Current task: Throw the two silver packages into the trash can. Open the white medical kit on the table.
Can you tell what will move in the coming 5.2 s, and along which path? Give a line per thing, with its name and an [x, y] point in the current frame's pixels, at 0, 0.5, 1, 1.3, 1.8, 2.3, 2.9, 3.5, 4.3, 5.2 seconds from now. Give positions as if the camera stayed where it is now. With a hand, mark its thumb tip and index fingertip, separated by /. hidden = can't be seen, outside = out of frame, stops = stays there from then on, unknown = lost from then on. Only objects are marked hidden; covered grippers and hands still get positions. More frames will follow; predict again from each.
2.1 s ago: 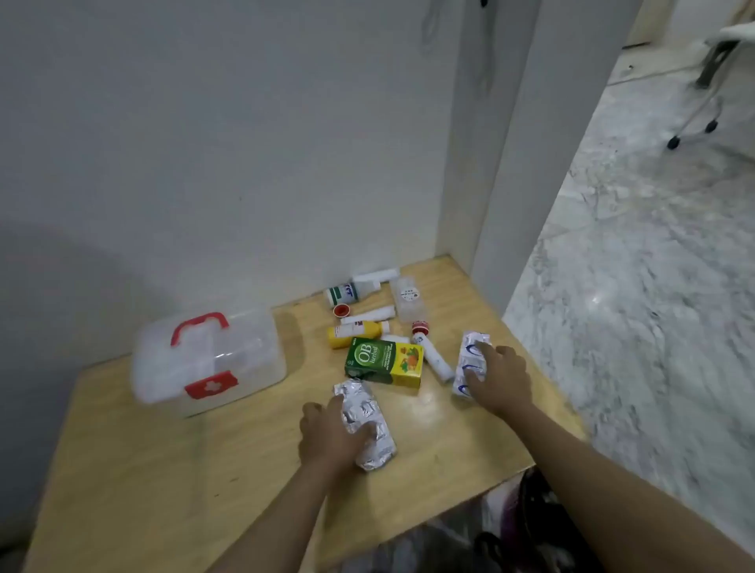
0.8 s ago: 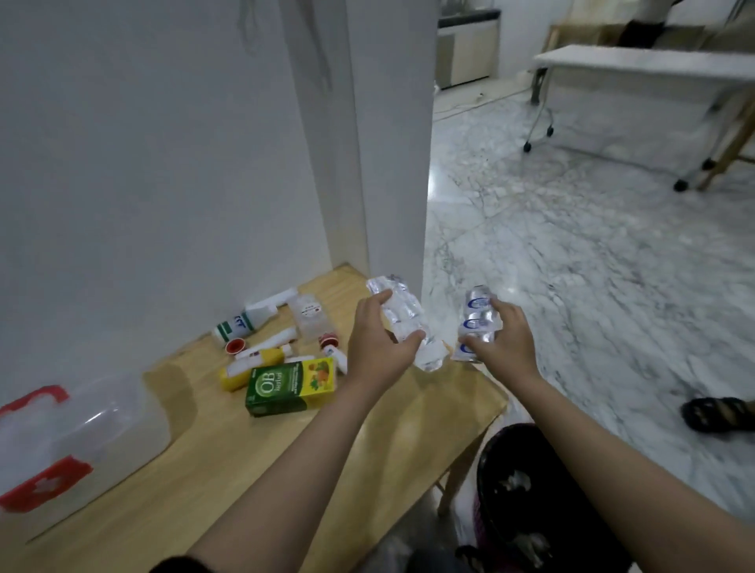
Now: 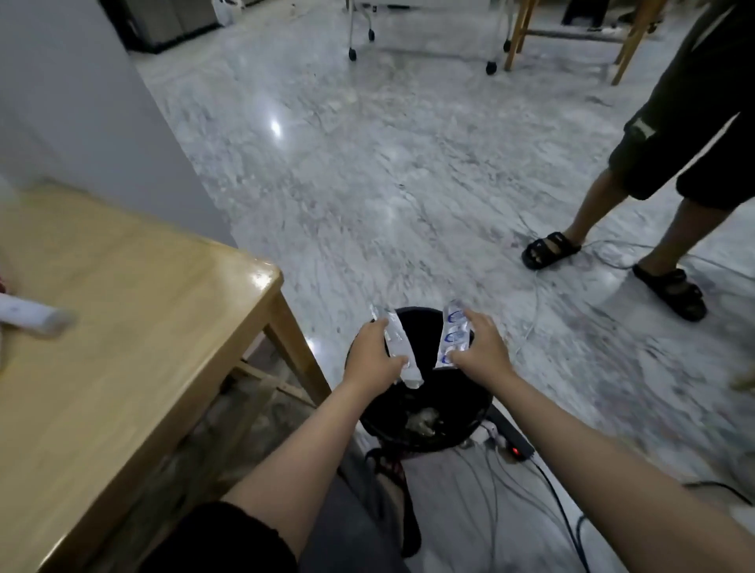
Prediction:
crumpled silver foil package: [398, 346] [420, 406] [420, 406] [420, 406] hidden hidden hidden hidden hidden hidden
left hand: [408, 355]/[384, 317] [404, 393]/[379, 362] [401, 318]/[371, 275] [295, 262]/[235, 186] outside unknown
right hand: [453, 356]/[458, 322] [446, 390]/[458, 351] [420, 322]/[437, 284] [339, 263]/[366, 199] outside outside outside outside unknown

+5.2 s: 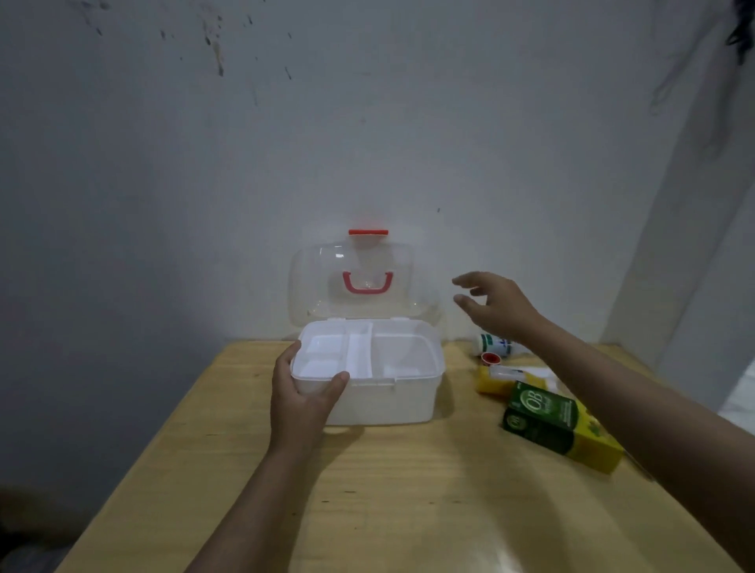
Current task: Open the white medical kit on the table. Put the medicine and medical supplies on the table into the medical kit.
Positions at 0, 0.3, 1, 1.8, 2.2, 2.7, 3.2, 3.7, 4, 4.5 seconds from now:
white medical kit with red handle: [368, 360] [363, 361] [362, 363] [369, 365] [369, 365] [365, 366] [361, 363] [354, 358] [352, 359] [360, 362]
green and yellow medicine box: [563, 426] [563, 426] [478, 325] [392, 357] [390, 359] [383, 365] stops
long white gauze roll: [639, 447] [639, 447] [639, 447] [639, 447] [639, 447] [639, 447] [639, 447] [623, 435] [630, 428] [404, 320]
left hand: [346, 375]/[302, 342] [343, 374]/[302, 343] [343, 374]/[305, 344] [348, 376]/[305, 342] [346, 375]/[303, 343] [345, 376]/[304, 342] [341, 375]/[303, 343] [333, 372]/[303, 345] stops
right hand: [456, 296]/[454, 280] [526, 386]/[522, 372] [471, 330]/[463, 301] [378, 360]/[379, 339] [382, 369]/[387, 347] [383, 372]/[379, 358] [424, 335]/[428, 322] [627, 449]/[624, 431] [643, 449]/[635, 430] [405, 319]/[408, 316]

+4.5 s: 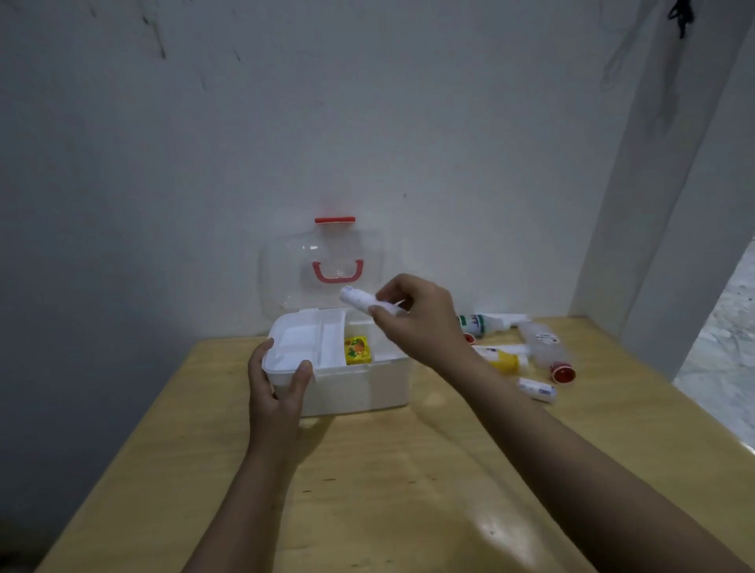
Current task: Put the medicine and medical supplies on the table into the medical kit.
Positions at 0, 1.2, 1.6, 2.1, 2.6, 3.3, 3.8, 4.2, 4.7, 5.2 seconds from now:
long white gauze roll: [373, 305] [329, 339] stops
yellow bottle with white cap: [498, 360] [486, 360] [475, 349] [407, 306] [362, 349] [369, 350] stops
long white gauze roll: [503, 350] [503, 350] [503, 350] [503, 350] [503, 350] [493, 352] [517, 306] [506, 308] [528, 275] [422, 269]
long white gauze roll: [506, 318] [506, 318] [506, 318] [506, 318] [506, 318] [506, 318] [506, 318] [514, 313] [524, 284] [422, 281]
right hand: [374, 304]/[377, 301] [520, 367]/[511, 355] [505, 353]/[502, 336] [434, 288]/[430, 270] [358, 347]/[363, 332] [513, 363]/[506, 345] [528, 314]/[524, 309] [517, 320]/[516, 309] [542, 285]/[540, 271] [440, 272]/[435, 256]

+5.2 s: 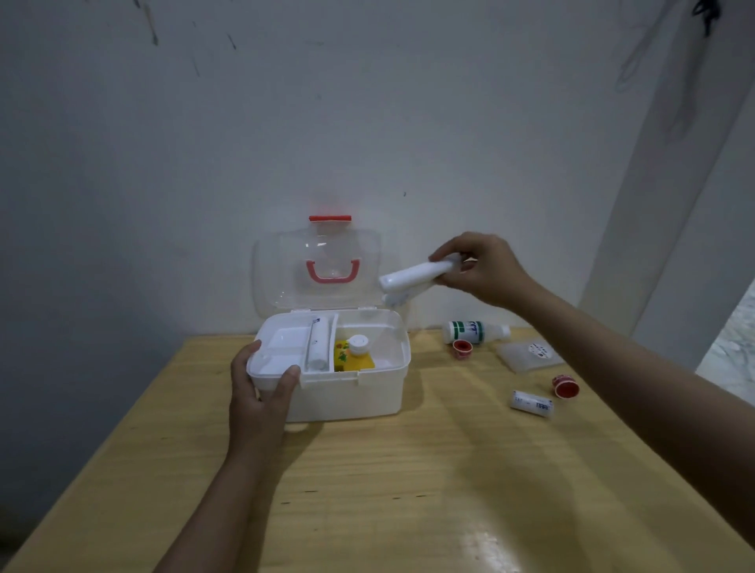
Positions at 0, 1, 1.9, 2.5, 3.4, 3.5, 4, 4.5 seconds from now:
long white gauze roll: [418, 274] [386, 328] [392, 334] stops
long white gauze roll: [418, 286] [391, 338] [391, 342] [391, 342] hidden hidden hidden hidden
white bottle with green label: [474, 332] [474, 332] [474, 332] [471, 332] [410, 316] [398, 328] [388, 350] [384, 349]
right hand: [437, 278]/[432, 261] [375, 334]/[370, 309] [438, 304]/[442, 294] [495, 336]/[491, 323] [436, 287]/[429, 281] [418, 297]/[411, 288] [383, 341]/[380, 330] [524, 404]/[523, 390]

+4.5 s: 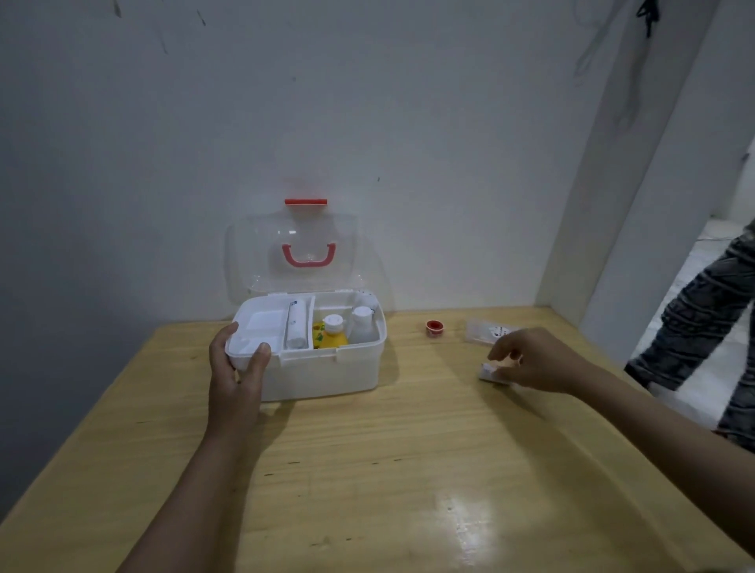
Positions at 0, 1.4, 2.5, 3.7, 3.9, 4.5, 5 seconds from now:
short white bandage roll: [497, 372] [255, 341] stops
red and white tape roll: [434, 328] hidden [518, 377] [526, 381] [522, 380] [517, 378] [453, 328]
red and white tape roll: [525, 357] [525, 357] [525, 357] [549, 377] [545, 381] [542, 381] [480, 335]
right hand: [491, 374]/[490, 361] [319, 290]/[321, 285] [511, 379]/[514, 369] [542, 383]/[538, 368] [521, 386]/[526, 379] [514, 389]/[513, 373] [452, 343]/[453, 326]

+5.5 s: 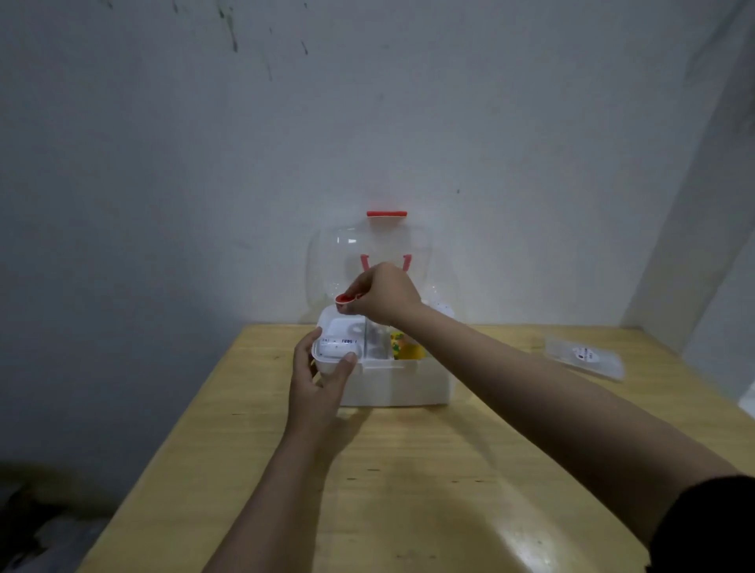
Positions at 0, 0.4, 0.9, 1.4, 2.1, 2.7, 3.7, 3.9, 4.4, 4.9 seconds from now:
red and white tape roll: [346, 301] [334, 321] stops
red and white tape roll: [436, 339] [353, 328] stops
clear plastic packet with label: [584, 357] [584, 357] [584, 357] [576, 359] [533, 316] [434, 304] [406, 325] [403, 331] stops
right hand: [337, 305]/[345, 297] [327, 328]/[339, 313] [477, 301]/[480, 297] [577, 375]/[579, 358] [525, 330]/[530, 311] [436, 308]/[437, 294] [422, 327]/[423, 315] [418, 329]/[419, 324] [445, 266]/[462, 237] [452, 282]/[463, 240]

